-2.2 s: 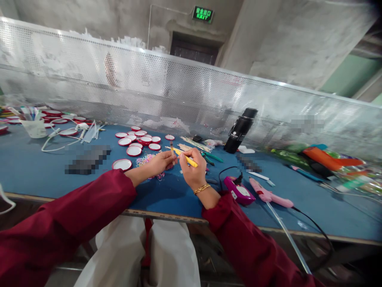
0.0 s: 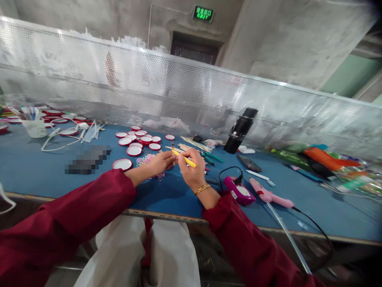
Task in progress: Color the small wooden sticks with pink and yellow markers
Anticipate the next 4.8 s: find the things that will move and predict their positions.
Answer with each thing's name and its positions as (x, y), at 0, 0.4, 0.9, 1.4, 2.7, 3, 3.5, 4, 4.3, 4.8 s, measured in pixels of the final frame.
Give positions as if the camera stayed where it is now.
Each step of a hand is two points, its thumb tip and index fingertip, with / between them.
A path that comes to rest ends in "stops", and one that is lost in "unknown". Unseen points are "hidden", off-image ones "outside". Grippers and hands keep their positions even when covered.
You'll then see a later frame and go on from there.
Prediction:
left hand: (179, 157)/(173, 163) (179, 158)/(174, 164) (179, 158)/(173, 163) (178, 157)/(173, 164) (178, 157)/(172, 163) (178, 157)/(172, 163) (178, 156)/(174, 163) (179, 155)/(175, 164) (180, 163)/(175, 170) (177, 165)/(173, 170)

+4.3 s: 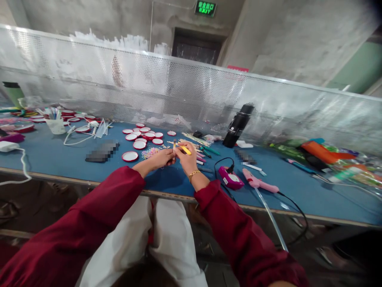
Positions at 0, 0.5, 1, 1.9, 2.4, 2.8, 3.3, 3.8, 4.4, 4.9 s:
yellow marker: (184, 148) (184, 148) (186, 149) (189, 141) (185, 140) (181, 141) stops
small wooden stick: (174, 148) (174, 148) (171, 146) (173, 132) (169, 137) stops
left hand: (179, 154)/(175, 160) (177, 155)/(173, 160) (176, 152)/(172, 156) (175, 139)/(173, 142) (173, 143)/(172, 143) stops
right hand: (176, 149)/(179, 145) (176, 148)/(179, 145) (185, 146)/(184, 148) (188, 136)/(186, 138) (181, 137)/(182, 139) (177, 139)/(179, 141) stops

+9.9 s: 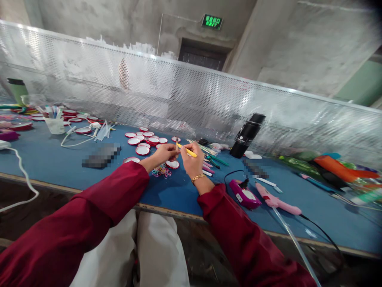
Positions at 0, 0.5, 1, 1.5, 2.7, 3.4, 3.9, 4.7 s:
yellow marker: (187, 150) (192, 149) stops
right hand: (184, 146)/(185, 150) (183, 146)/(186, 144) (184, 146)/(187, 143) (192, 143)/(192, 146) (193, 141)/(193, 145) (192, 146)/(193, 148) stops

